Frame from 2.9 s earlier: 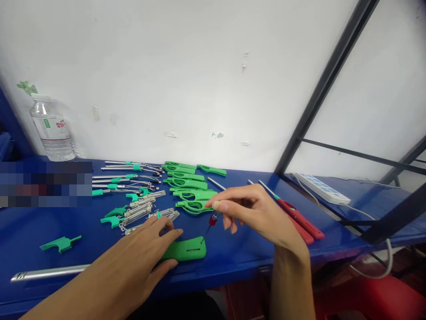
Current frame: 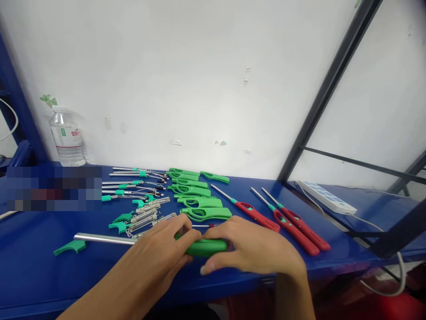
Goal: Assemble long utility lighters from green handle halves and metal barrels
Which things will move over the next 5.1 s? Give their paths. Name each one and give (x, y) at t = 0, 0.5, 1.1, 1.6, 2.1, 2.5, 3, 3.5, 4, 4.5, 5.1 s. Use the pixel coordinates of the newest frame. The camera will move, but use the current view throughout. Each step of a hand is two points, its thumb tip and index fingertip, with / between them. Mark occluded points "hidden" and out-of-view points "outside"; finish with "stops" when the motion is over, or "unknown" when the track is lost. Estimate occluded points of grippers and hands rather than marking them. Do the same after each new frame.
assembled green utility lighter: (196, 246) (185, 238) (190, 242) (193, 245) (185, 215) (164, 222) hidden hidden (172, 205) (166, 214) hidden
left hand: (179, 248)/(196, 244) (191, 242)/(196, 239) (194, 246)/(199, 243) (195, 249)/(199, 237) (168, 216)/(175, 212) (150, 208)/(167, 203) (143, 198)/(161, 169) (186, 241)/(175, 185) (206, 270)/(178, 191) outside/(185, 193) (198, 284)/(193, 194)
right hand: (197, 272)/(199, 260) (204, 247)/(202, 241) (202, 252)/(205, 257) (201, 255)/(202, 252) (221, 225)/(217, 207) (227, 232)/(193, 209) (206, 247)/(179, 205) (183, 245)/(174, 211) (179, 239)/(170, 206) (181, 247)/(163, 210) (187, 238)/(164, 209)

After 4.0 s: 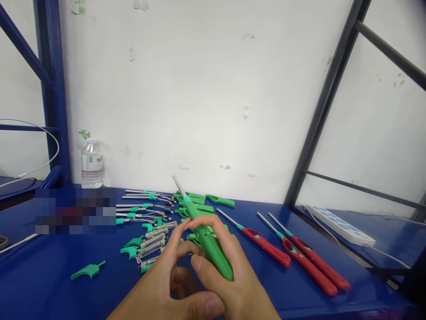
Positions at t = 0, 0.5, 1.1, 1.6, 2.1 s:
left hand: (221, 292)/(190, 216) outside/(195, 217) (217, 301)/(204, 220) (211, 284)/(194, 213) (222, 281)/(195, 216)
right hand: (194, 263)/(186, 231) (194, 273)/(180, 234) (200, 264)/(181, 233) (195, 257)/(189, 235) (205, 258)/(182, 235)

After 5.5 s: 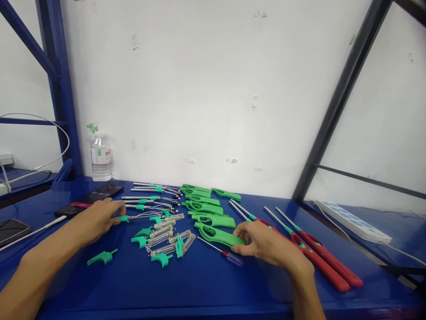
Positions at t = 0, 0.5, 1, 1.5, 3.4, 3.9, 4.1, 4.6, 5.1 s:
green handle half, hollow inner face: (220, 240) (223, 262) (212, 277) (212, 277) (209, 286) stops
green handle half, smooth cover: (220, 236) (223, 257) (215, 266) (236, 238) stops
metal barrel with teal collar and wires: (124, 219) (128, 210) (134, 206) hidden hidden (164, 286) stops
left hand: (117, 214)/(121, 216) (122, 207)/(126, 211) (128, 202)/(131, 205) unknown
right hand: (233, 248)/(234, 242) (243, 271)/(239, 257) (231, 280)/(228, 262) (249, 247)/(247, 239) (213, 298)/(205, 258) (212, 300)/(203, 263) (212, 300)/(204, 264) (211, 297)/(204, 270) (210, 299)/(204, 274)

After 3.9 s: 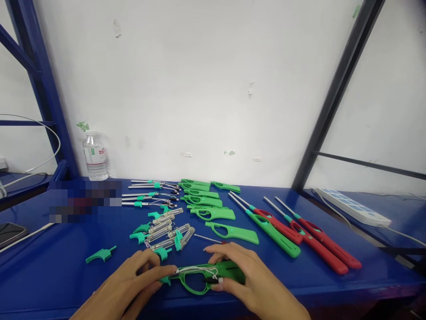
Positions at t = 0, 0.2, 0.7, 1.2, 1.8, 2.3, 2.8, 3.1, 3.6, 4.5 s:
left hand: (158, 283)/(175, 265) (158, 283)/(177, 266) (157, 282)/(178, 271) (156, 278)/(175, 274) (153, 275)/(175, 274) (156, 278)/(176, 268) (155, 277)/(182, 265) (157, 279)/(180, 269) (170, 277)/(177, 274) (163, 276)/(172, 281)
right hand: (211, 289)/(202, 255) (211, 290)/(202, 257) (210, 287)/(202, 262) (209, 289)/(203, 266) (210, 288)/(203, 265) (213, 286)/(204, 266) (213, 285)/(204, 266) (213, 282)/(203, 265) (212, 283)/(203, 268) (212, 284)/(206, 268)

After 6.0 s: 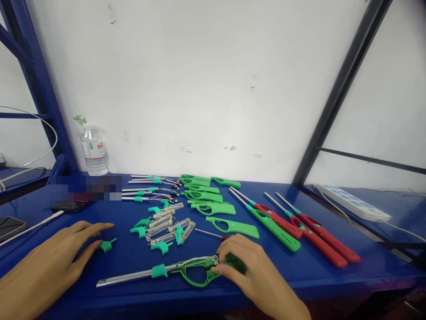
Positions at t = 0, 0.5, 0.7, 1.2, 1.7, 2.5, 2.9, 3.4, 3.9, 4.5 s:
metal barrel with teal collar and wires: (159, 271) (159, 271) (159, 271) (159, 271) (159, 271) (159, 271) (159, 271) (159, 271) (134, 273) (136, 271)
teal plastic trigger: (105, 245) (105, 240) (127, 246) (201, 267) (207, 267) stops
left hand: (101, 231)/(107, 226) (93, 234)/(100, 231) unknown

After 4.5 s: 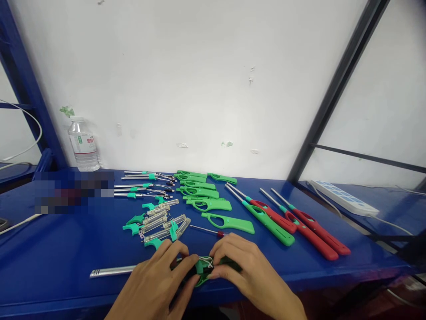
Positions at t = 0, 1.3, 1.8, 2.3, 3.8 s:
metal barrel with teal collar and wires: (127, 269) (149, 263) (148, 263) (149, 264) (132, 267)
left hand: (189, 267)/(198, 269) (190, 271)/(199, 271) (189, 273)/(198, 272) (190, 271)/(197, 273) (196, 271)/(197, 254)
right hand: (205, 270)/(214, 274) (205, 274)/(213, 279) (207, 278)/(212, 284) (206, 277)/(212, 282) (211, 259)/(207, 265)

